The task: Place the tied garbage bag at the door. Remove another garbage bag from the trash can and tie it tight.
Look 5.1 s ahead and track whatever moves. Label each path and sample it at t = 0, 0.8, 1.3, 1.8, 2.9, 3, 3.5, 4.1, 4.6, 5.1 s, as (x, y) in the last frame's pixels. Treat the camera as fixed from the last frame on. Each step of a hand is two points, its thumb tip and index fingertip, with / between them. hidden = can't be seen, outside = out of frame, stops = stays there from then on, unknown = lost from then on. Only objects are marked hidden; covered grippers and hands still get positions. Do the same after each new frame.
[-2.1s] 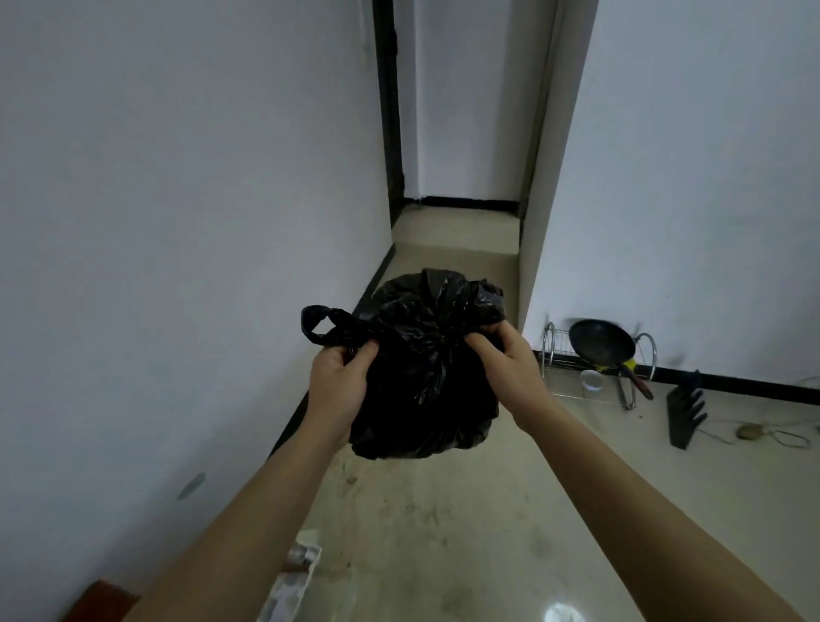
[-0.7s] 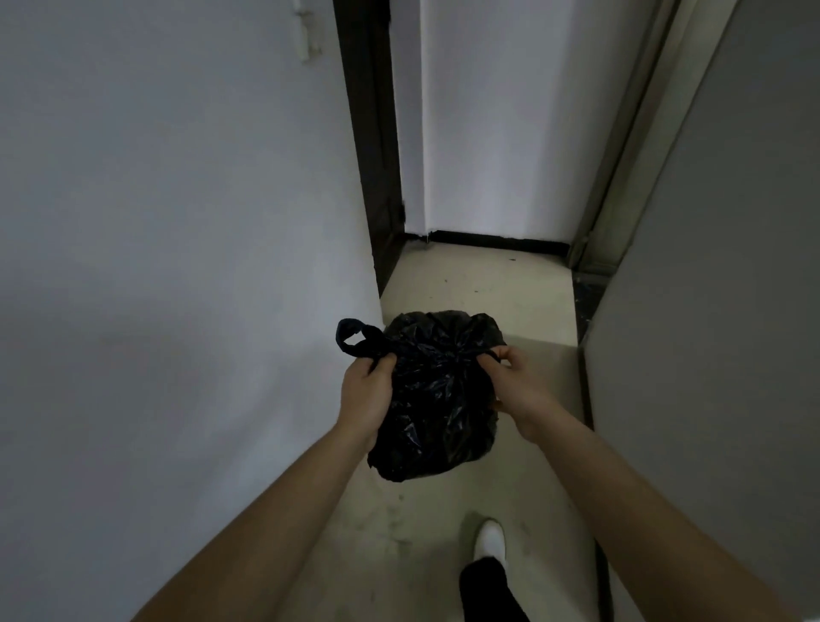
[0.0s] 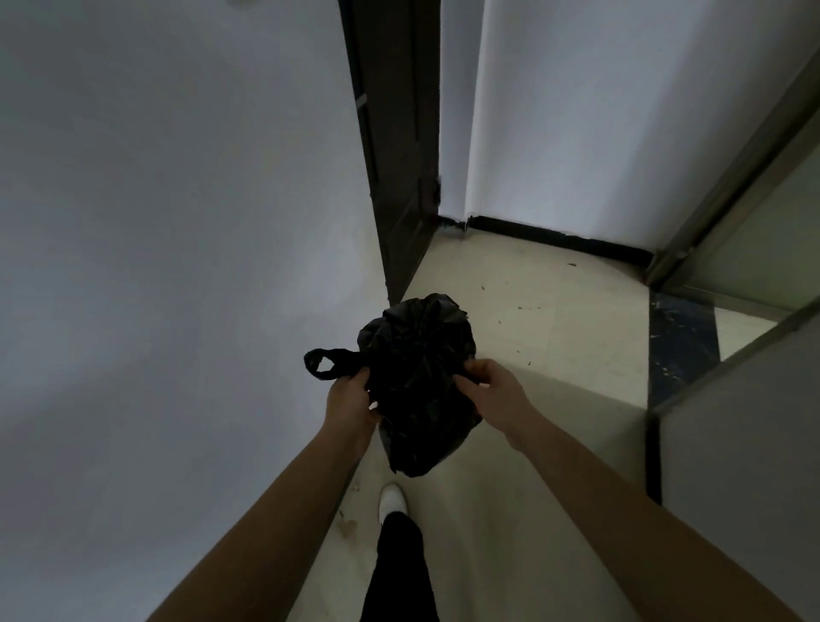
black plastic garbage bag: (420, 381) (414, 362) (414, 374) (414, 374) hidden hidden hidden hidden hidden hidden
left hand: (377, 370)/(388, 368) (392, 372)/(396, 375) (385, 377)/(388, 386) (433, 221)/(427, 204) unknown
right hand: (457, 374)/(461, 370) (439, 367)/(438, 361) (427, 371)/(425, 374) (476, 232)/(484, 222) unknown

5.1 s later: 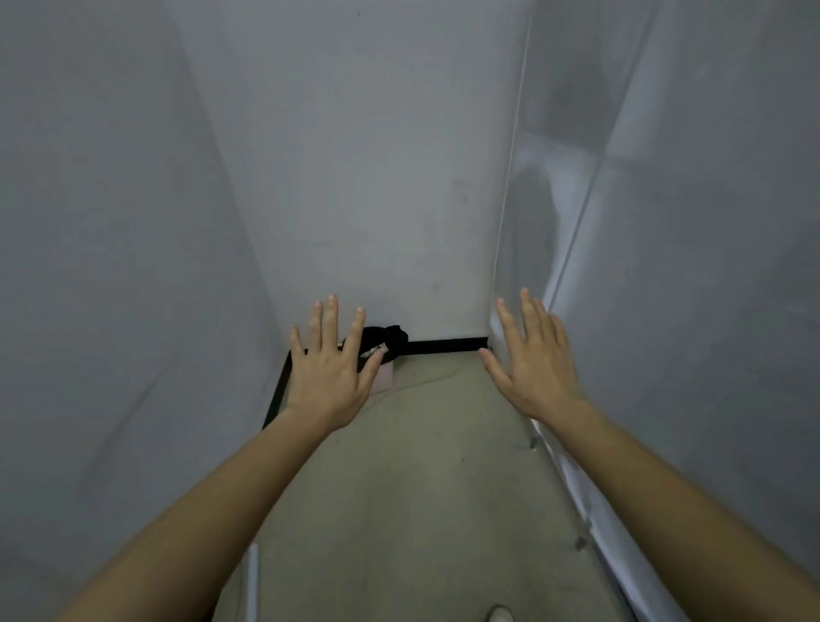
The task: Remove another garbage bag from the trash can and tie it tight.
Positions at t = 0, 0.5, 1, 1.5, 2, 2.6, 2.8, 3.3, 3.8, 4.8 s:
black plastic garbage bag: (377, 342) (377, 342) (377, 342) (377, 342) (377, 342) (370, 339) (369, 331) (368, 316) (370, 334) (385, 331)
left hand: (377, 353)/(355, 319) (380, 264)/(358, 254) (342, 255)/(329, 250) (347, 262)/(336, 261) (349, 316)/(337, 320) (346, 349)/(348, 349) (347, 327)/(348, 333) (346, 308)/(344, 309) (353, 342)/(327, 347) (370, 324)/(366, 329)
right hand: (486, 347)/(504, 303) (447, 258)/(456, 235) (406, 252)/(413, 234) (399, 262)/(406, 251) (391, 308)/(401, 303) (389, 325)/(393, 334) (384, 315)/(387, 324) (380, 300)/(381, 298) (381, 333)/(397, 327) (397, 325)/(404, 323)

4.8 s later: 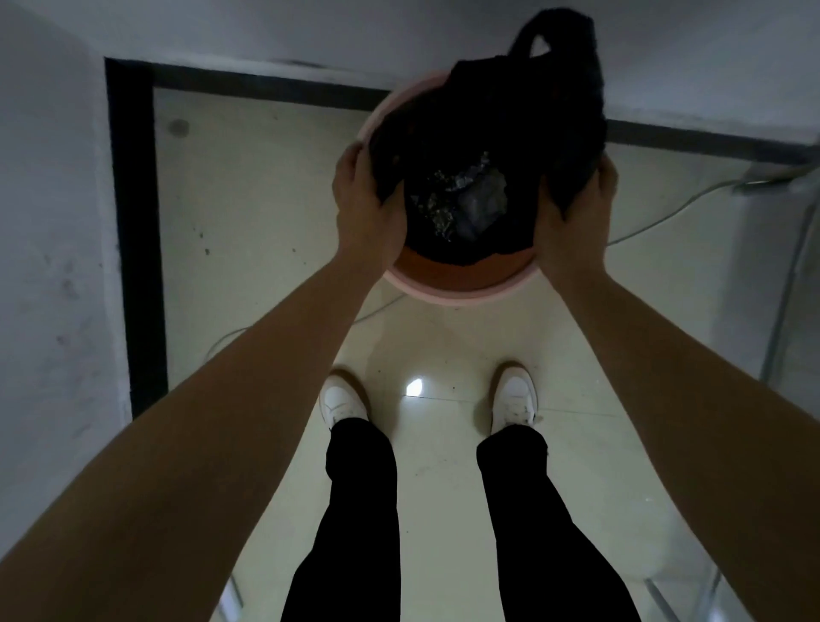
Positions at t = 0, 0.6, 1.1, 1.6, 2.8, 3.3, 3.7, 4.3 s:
black plastic garbage bag: (471, 167) (460, 164) (420, 287) (309, 552) (381, 357) (387, 356) (385, 334) (388, 357)
left hand: (410, 170)/(389, 156) outside/(300, 52) outside/(47, 237) outside (342, 323)/(340, 306) (317, 305)/(312, 322) (303, 314)/(327, 316) (376, 377)/(373, 379)
right hand: (543, 180)/(575, 149) (503, 199)/(591, 43) unknown

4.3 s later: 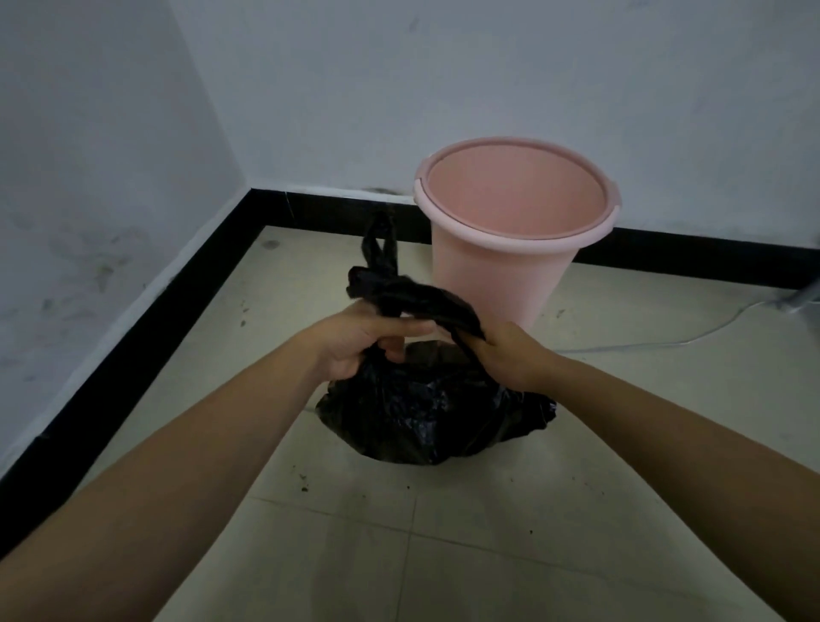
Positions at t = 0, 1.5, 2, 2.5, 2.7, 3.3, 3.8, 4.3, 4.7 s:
black plastic garbage bag: (433, 401) (424, 379) (418, 383) (417, 391) (422, 393) (437, 372) (445, 373) stops
left hand: (430, 336)/(428, 327) (382, 258)/(414, 269) (383, 243)/(371, 282) (341, 242)/(355, 270) (366, 240)/(365, 276) (318, 277)/(322, 297) (379, 308)/(378, 327) (407, 324)/(405, 329) (383, 320)/(394, 325)
right hand: (457, 326)/(448, 337) (459, 277)/(453, 283) (442, 333)/(443, 273) (436, 320)/(429, 352) (464, 274)/(423, 332) (565, 332)/(561, 346) (529, 283)/(506, 293) (487, 343)/(493, 356) (505, 327)/(493, 342)

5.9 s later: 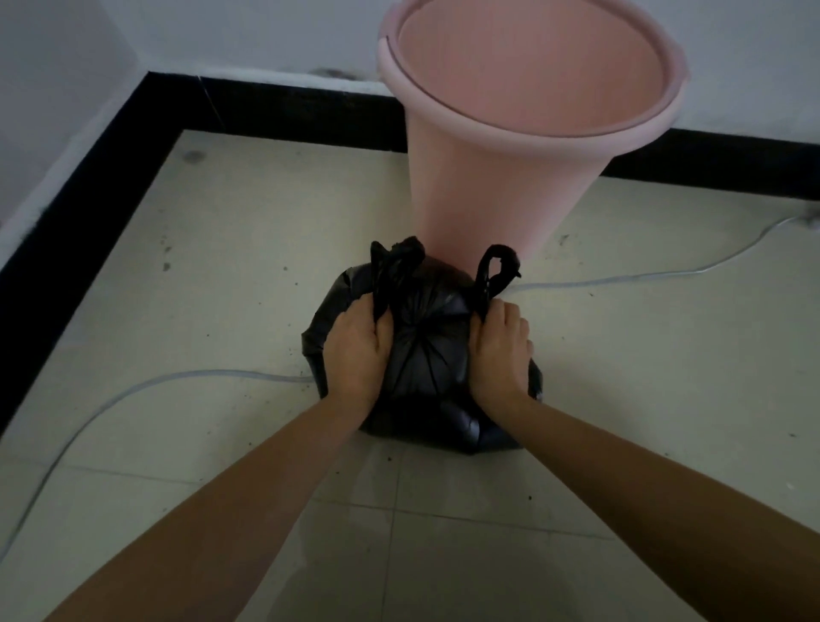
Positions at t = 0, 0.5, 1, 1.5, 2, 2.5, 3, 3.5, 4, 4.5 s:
black plastic garbage bag: (424, 357) (434, 368) (447, 341) (455, 375) (457, 392) (449, 411) (449, 402) (446, 406) (458, 422) (447, 437)
left hand: (382, 305)/(380, 318) (381, 311)/(391, 325) (331, 199)/(376, 212) (440, 177)/(464, 193) (414, 302)/(397, 316) (398, 285)/(376, 310) (396, 324)/(406, 319) (423, 286)/(425, 305) (441, 273)/(446, 326) (437, 288)/(458, 315)
right hand: (478, 314)/(485, 318) (493, 305)/(493, 318) (503, 257)/(502, 276) (486, 291)/(497, 307) (508, 262)/(498, 278) (429, 348)/(433, 320) (481, 292)/(476, 316) (440, 320)/(441, 322) (455, 213)/(442, 226) (519, 186)/(502, 184)

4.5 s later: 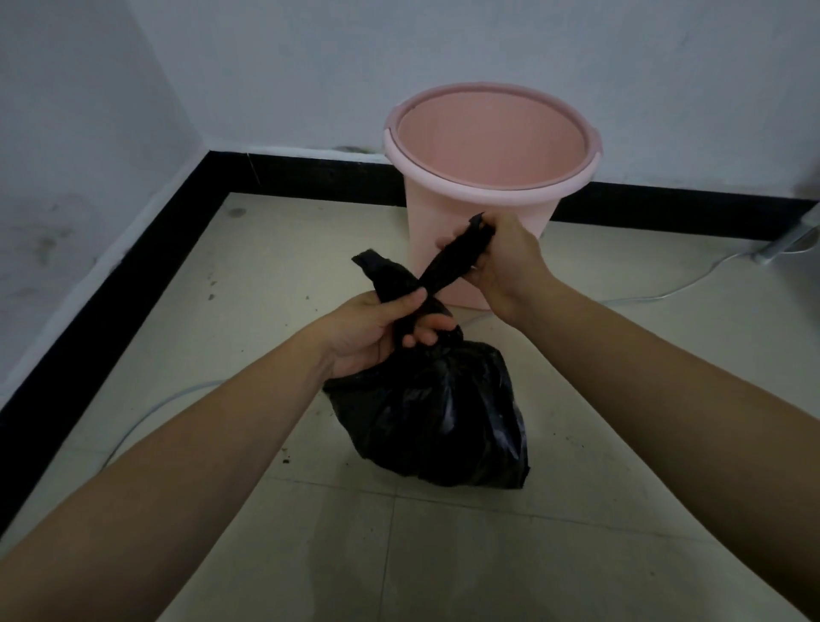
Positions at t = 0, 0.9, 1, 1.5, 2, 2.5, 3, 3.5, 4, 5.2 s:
black plastic garbage bag: (433, 408) (422, 359) (424, 363) (428, 387) (434, 396) (437, 391) (413, 398) (420, 402) (420, 400) (390, 432)
left hand: (424, 294)/(441, 317) (421, 320)/(385, 302) (417, 335)/(385, 307) (396, 326)/(373, 321) (387, 318)/(390, 313) (388, 314)/(404, 297) (388, 313)/(381, 287) (403, 323)/(398, 305) (389, 341)/(389, 333) (329, 407)/(327, 402)
right hand: (480, 224)/(467, 222) (484, 294)/(465, 300) (475, 293)/(463, 298) (436, 347)/(425, 328) (424, 353)/(429, 336) (431, 349)/(434, 332) (425, 330)/(422, 357) (444, 319)/(426, 291) (468, 328)/(464, 320) (439, 404)/(436, 366)

